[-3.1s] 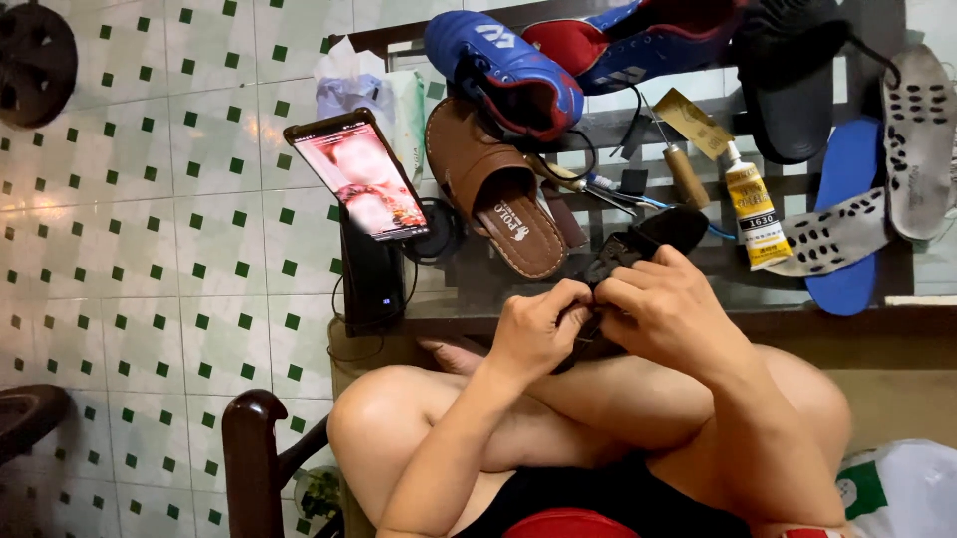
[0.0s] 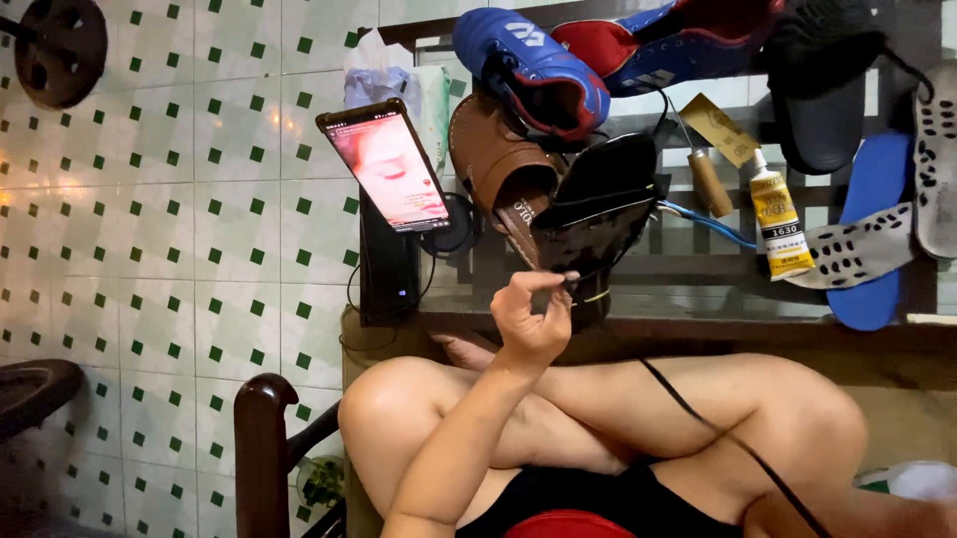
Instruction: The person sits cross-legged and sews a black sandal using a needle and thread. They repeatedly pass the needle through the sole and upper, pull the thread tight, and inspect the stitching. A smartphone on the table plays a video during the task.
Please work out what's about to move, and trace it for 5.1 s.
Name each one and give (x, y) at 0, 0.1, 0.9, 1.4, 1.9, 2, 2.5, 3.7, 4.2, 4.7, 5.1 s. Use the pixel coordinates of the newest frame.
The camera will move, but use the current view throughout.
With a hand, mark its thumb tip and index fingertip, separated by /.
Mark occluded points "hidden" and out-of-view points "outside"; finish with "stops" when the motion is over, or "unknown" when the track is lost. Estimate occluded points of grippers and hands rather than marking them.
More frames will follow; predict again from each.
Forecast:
black heeled sandal: (594, 239) (599, 241) (631, 246) (660, 242) (642, 252) (640, 251) (637, 243) (643, 238) (660, 245) (666, 258) (657, 244)
left hand: (559, 277)/(566, 283) (566, 286)/(562, 286) (591, 289)/(590, 294) (587, 286)/(596, 304) (602, 297)/(598, 303) (593, 293)/(595, 301) (562, 273)/(557, 281) (593, 313)/(589, 336) (612, 319)/(603, 337) (653, 361)/(641, 378) (630, 358)/(617, 362)

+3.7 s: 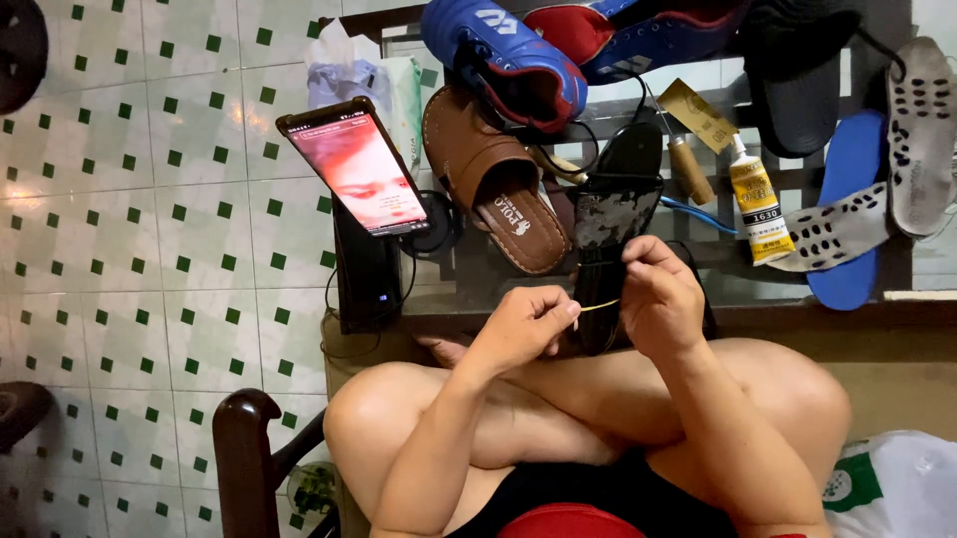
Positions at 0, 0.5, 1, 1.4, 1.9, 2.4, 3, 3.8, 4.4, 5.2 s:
black heeled sandal: (615, 232) (632, 238) (638, 250) (628, 237) (597, 237) (590, 245) (607, 267) (587, 263) (575, 254) (559, 256)
left hand: (571, 309)/(569, 332) (590, 314)/(582, 333) (631, 354)/(622, 371) (609, 352)/(597, 357) (578, 284)/(553, 290) (563, 281)/(545, 304) (579, 308)/(595, 302) (556, 283)/(569, 296) (571, 286)/(543, 311) (555, 263)/(542, 274)
right hand: (631, 268)/(628, 258) (612, 271)/(669, 226) (658, 275)/(588, 215) (642, 260)/(636, 200) (615, 270)/(650, 205) (613, 267)/(618, 216) (623, 276)/(591, 273) (605, 272)/(594, 231) (588, 275)/(594, 251) (578, 273)/(577, 261)

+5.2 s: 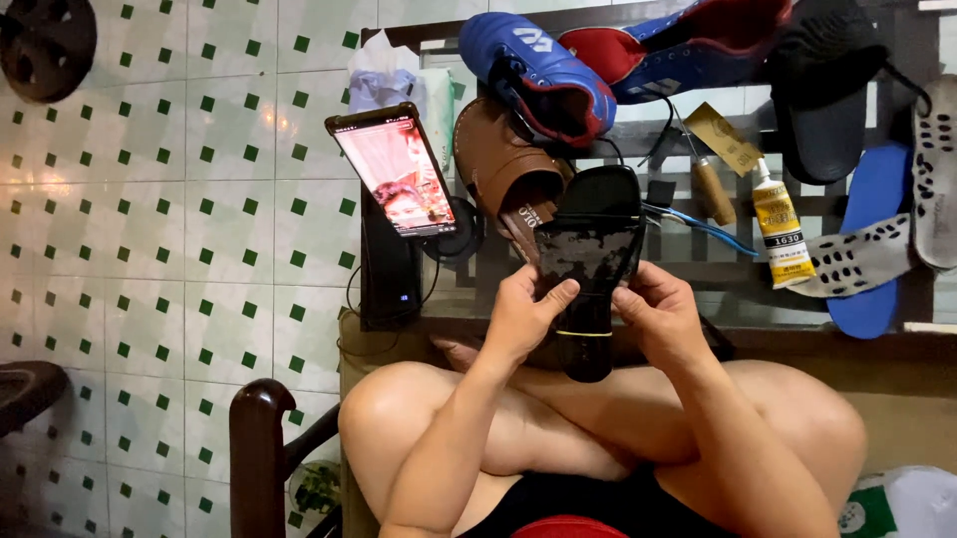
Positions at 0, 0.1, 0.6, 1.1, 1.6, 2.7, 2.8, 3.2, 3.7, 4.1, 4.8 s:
black heeled sandal: (589, 269) (590, 269) (595, 268) (595, 295) (587, 321) (576, 308) (576, 310) (582, 309) (580, 311) (579, 314) (598, 329)
left hand: (585, 276)/(569, 286) (585, 277)/(571, 277) (581, 285)/(568, 271) (583, 282)/(562, 253) (583, 286)/(580, 288) (577, 291)/(565, 272) (579, 293)/(566, 276) (583, 294)/(570, 275) (577, 293)/(564, 267) (578, 296)/(566, 272) (601, 311)/(586, 293)
right hand: (608, 288)/(608, 276) (610, 289)/(612, 278) (630, 291)/(616, 273) (624, 296)/(617, 282) (597, 328)/(588, 316) (629, 302)/(617, 283) (638, 293)/(629, 281) (653, 291)/(648, 289) (661, 285)/(643, 280) (653, 291)/(644, 299) (657, 281)/(644, 287)

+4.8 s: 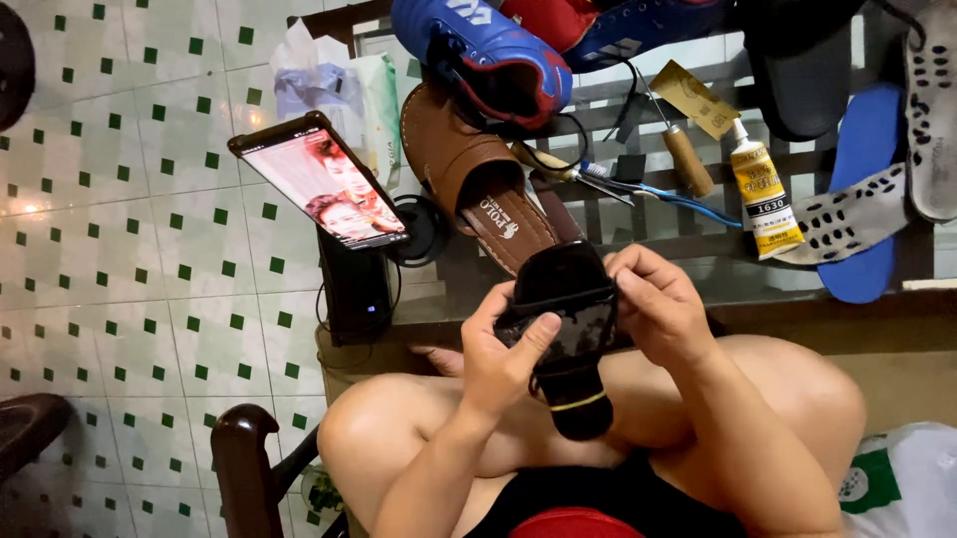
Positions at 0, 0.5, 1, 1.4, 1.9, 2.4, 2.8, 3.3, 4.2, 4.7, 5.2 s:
black heeled sandal: (565, 332) (559, 323) (605, 350) (606, 356) (615, 353) (591, 323) (566, 320) (555, 324) (547, 331) (530, 353) (555, 386)
left hand: (563, 315)/(547, 296) (561, 310)/(543, 288) (583, 338)/(585, 316) (585, 325)/(583, 310) (562, 302)/(560, 288) (566, 310)/(566, 293) (548, 291)/(546, 287) (546, 283)/(539, 271) (526, 277)/(539, 279) (542, 268)/(559, 290) (587, 303)/(587, 337)
right hand: (623, 273)/(612, 280) (610, 281)/(587, 273) (610, 298)/(591, 297) (603, 283)/(576, 289) (592, 280)/(562, 277) (628, 256)/(613, 261) (608, 273)/(587, 270) (607, 286)/(588, 291) (587, 289)/(583, 285) (587, 294)/(571, 244) (612, 321)/(582, 327)

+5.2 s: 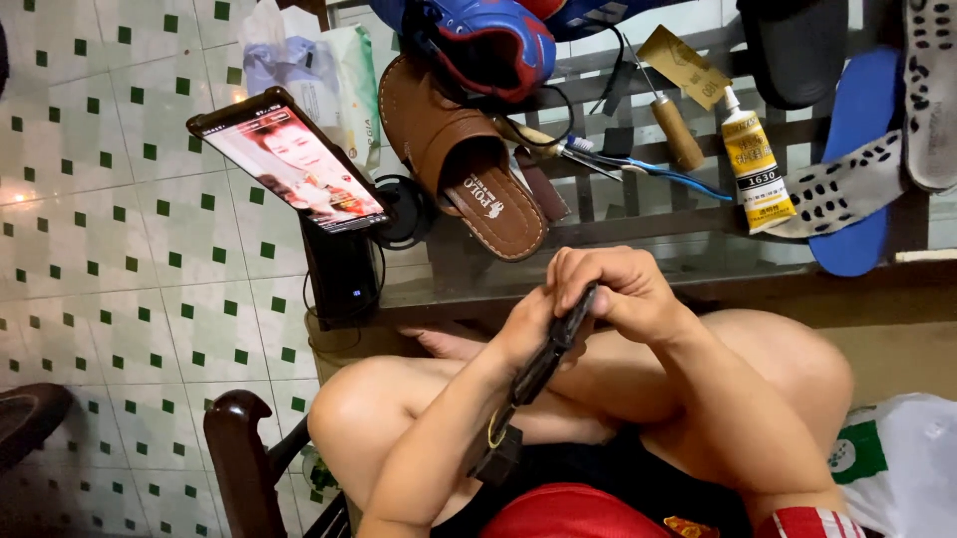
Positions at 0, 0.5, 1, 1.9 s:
black heeled sandal: (538, 371) (568, 343) (576, 354) (561, 302)
left hand: (573, 285)/(574, 319) (572, 274)/(587, 337) (589, 298)/(596, 347) (545, 262)/(569, 289)
right hand: (593, 303)/(563, 309) (641, 250)/(603, 263) (637, 242)/(628, 265) (620, 232)/(599, 183)

